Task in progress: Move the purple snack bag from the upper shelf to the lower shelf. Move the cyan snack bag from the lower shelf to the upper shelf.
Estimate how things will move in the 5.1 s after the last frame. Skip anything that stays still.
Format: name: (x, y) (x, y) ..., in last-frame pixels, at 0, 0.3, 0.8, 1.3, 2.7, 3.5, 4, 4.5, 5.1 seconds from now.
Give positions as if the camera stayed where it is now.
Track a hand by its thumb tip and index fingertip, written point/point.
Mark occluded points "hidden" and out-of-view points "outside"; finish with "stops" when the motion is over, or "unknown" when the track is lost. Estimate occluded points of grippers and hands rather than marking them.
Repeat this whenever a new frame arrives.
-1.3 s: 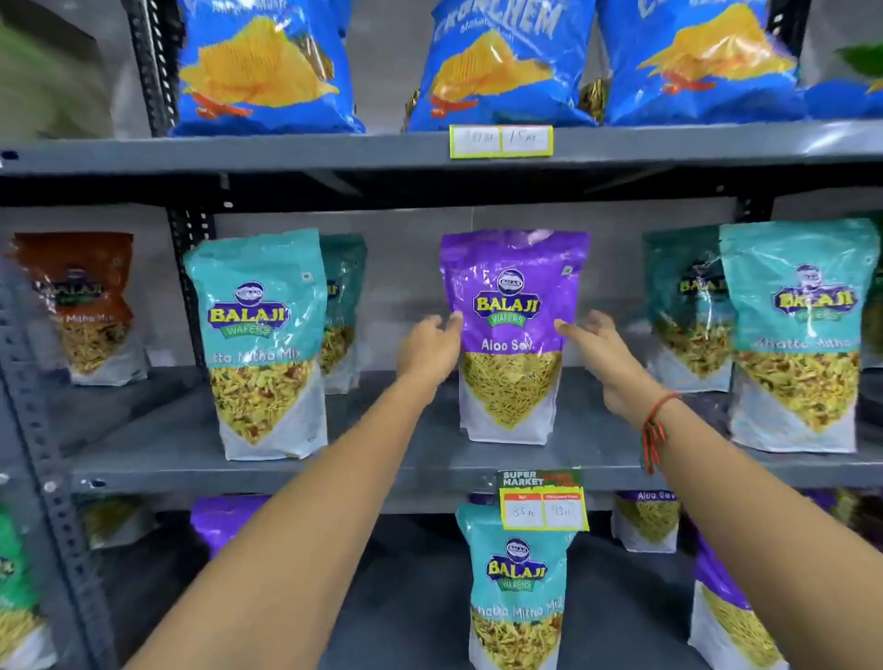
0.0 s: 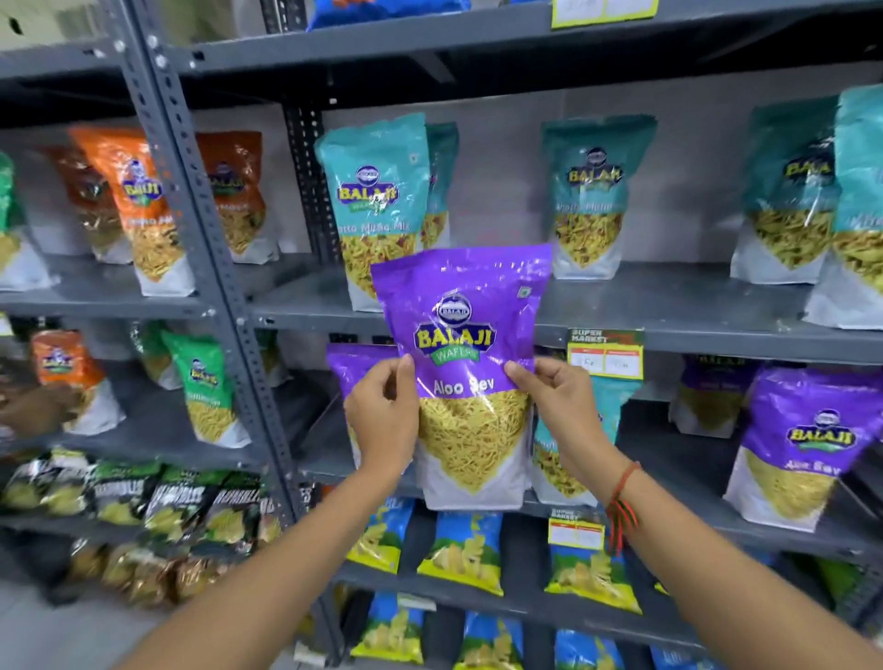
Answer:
purple Balaji Aloo Sev snack bag: (466, 376) (461, 434) (461, 422) stops
cyan Balaji Khatta Mitha snack bag: (586, 435) (586, 435) (586, 435) (586, 435) (574, 493) (581, 224) (572, 231) (574, 231) (601, 227)
left hand: (404, 360)/(412, 384) (412, 426)/(416, 442) (426, 419)/(431, 432) (437, 416)/(424, 414) (536, 472)/(522, 501) (536, 188)/(532, 217) (537, 209)/(534, 222) (551, 306)/(530, 287) (576, 303)/(552, 286)
right hand: (507, 369)/(503, 374) (486, 427)/(485, 432) (484, 417)/(486, 423) (482, 432)/(505, 419) (611, 475)/(639, 511) (628, 190)/(649, 225) (611, 209)/(606, 220) (576, 308)/(593, 271) (605, 309)/(624, 274)

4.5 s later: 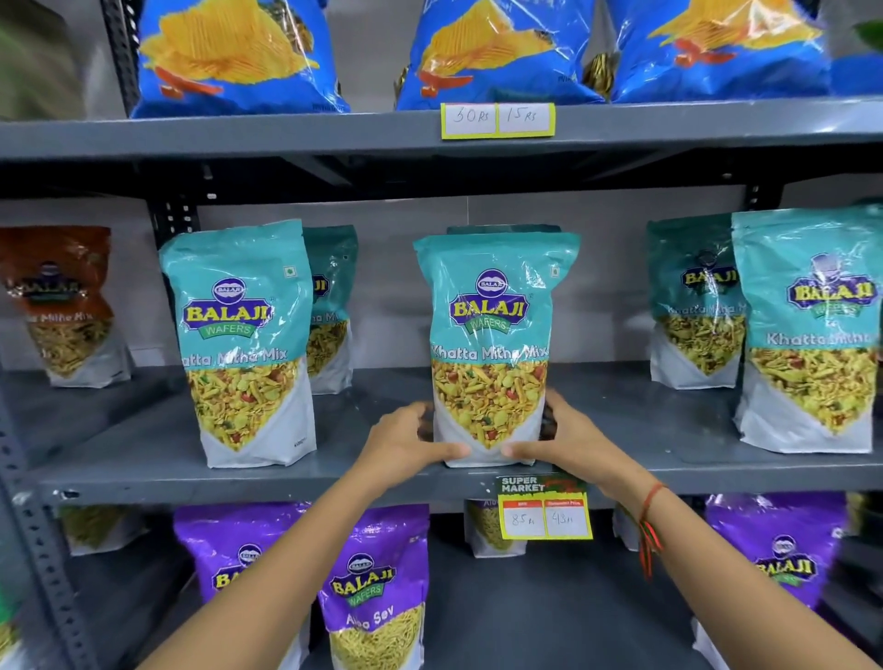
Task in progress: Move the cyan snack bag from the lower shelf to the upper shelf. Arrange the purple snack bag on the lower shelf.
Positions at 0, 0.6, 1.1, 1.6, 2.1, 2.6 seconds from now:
purple Balaji Aloo Sev snack bag: (374, 597) (374, 597) (374, 597) (374, 597) (377, 594) (498, 584)
cyan Balaji Khatta Mitha snack bag: (491, 348) (520, 341) stops
left hand: (472, 451)/(446, 419) (503, 441)/(473, 414) (420, 418)/(398, 401) (331, 663)/(322, 661) outside/(351, 651) (482, 661)/(461, 624)
right hand: (502, 453)/(518, 398) (538, 449)/(552, 396) (483, 444)/(516, 393) (418, 668)/(436, 620) outside/(414, 642) outside/(529, 643)

